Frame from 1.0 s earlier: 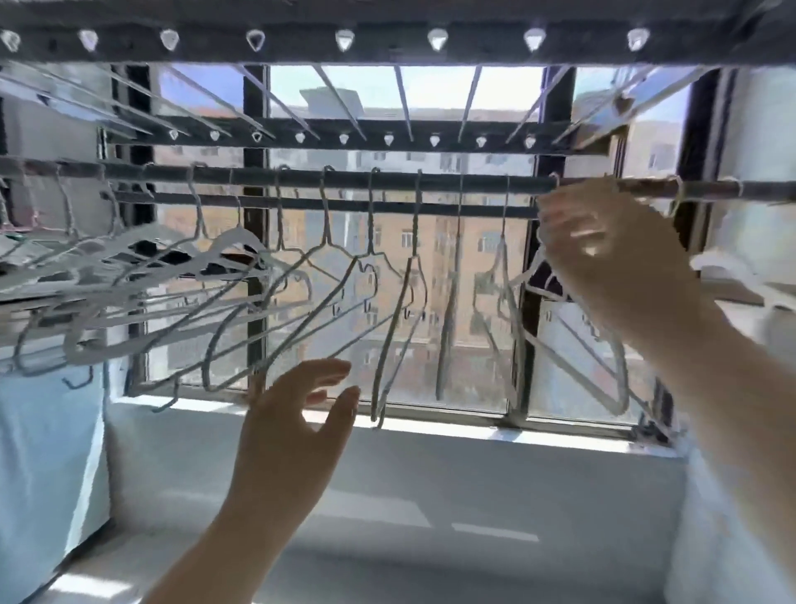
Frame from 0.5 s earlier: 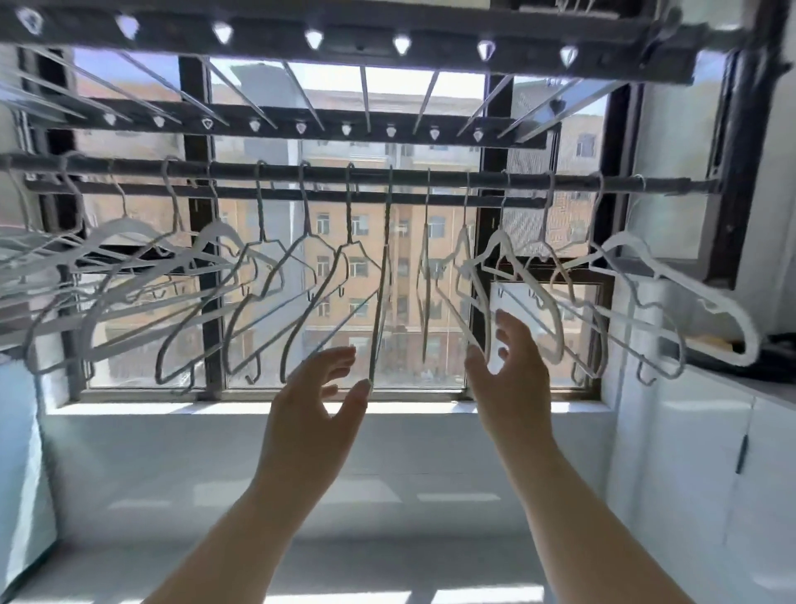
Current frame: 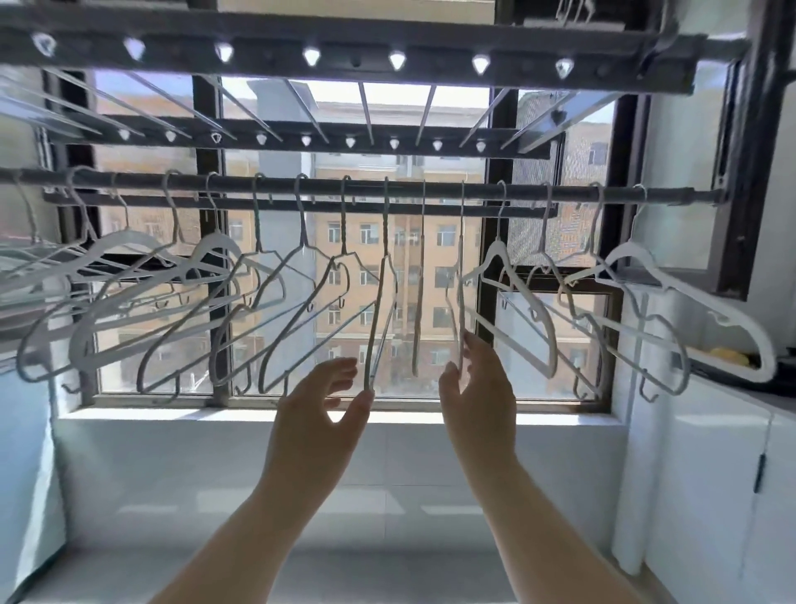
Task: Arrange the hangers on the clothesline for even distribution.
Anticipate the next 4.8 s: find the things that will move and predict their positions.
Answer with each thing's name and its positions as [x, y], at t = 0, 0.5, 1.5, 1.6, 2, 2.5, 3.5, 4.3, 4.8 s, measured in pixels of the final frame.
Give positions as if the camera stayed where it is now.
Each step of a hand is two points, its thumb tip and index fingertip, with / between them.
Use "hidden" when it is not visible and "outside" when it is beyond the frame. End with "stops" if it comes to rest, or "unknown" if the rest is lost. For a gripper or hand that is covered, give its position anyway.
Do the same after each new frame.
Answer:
dark gray wire hanger: [321, 318] [321, 318] [313, 318] [313, 317] [310, 315] [292, 319] [344, 314] [353, 320] [353, 320]
gray wire hanger: [274, 314] [274, 314] [274, 314] [274, 314] [274, 314] [274, 314] [273, 310] [226, 318] [269, 316]
left hand: [368, 387]/[361, 354] [288, 383]/[288, 363] [294, 379]/[292, 354] [300, 380]/[297, 352] [313, 380]/[310, 350] [217, 393]/[198, 372] [258, 363]/[255, 343] [142, 401]/[120, 372] [182, 378]/[177, 347]
right hand: [453, 361]/[460, 328] [453, 375]/[476, 329] [351, 397]/[365, 364] [360, 393]/[370, 360] [386, 395]/[394, 362] [339, 420]/[357, 381] [324, 375]/[318, 353] [270, 439]/[281, 394] [234, 382]/[255, 336]

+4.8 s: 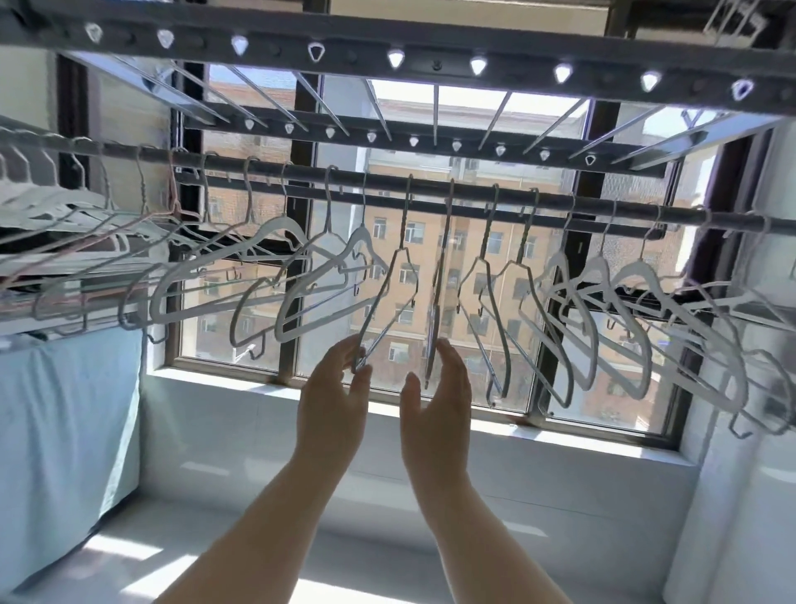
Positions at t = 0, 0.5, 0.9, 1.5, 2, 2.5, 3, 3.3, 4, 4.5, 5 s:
white plastic hanger: [331, 286] [331, 286] [331, 286] [331, 286] [331, 286] [328, 282] [316, 283] [217, 268] stops
gray wire hanger: [294, 294] [294, 294] [294, 294] [294, 294] [294, 294] [276, 289] [249, 287] stops
white plastic hanger: [236, 271] [236, 271] [236, 271] [236, 271] [236, 271] [236, 271] [236, 271] [236, 271] [236, 273] [259, 283] [277, 285]
left hand: [366, 362]/[358, 333] [402, 366]/[402, 339] [389, 376]/[376, 341] [213, 369]/[216, 355] [256, 337]/[253, 317] [261, 342]/[250, 328] [233, 350]/[220, 319] [140, 300]/[158, 288] [182, 302]/[156, 255] [220, 314]/[206, 277] [264, 329]/[228, 291]
right hand: [413, 373]/[433, 331] [440, 360]/[446, 329] [436, 375]/[451, 340] [263, 374]/[281, 335] [260, 332]/[274, 301] [308, 336]/[303, 318] [319, 340]/[323, 310] [240, 304]/[245, 268] [274, 164]/[280, 160] [284, 167]/[285, 163] [285, 167]/[283, 163]

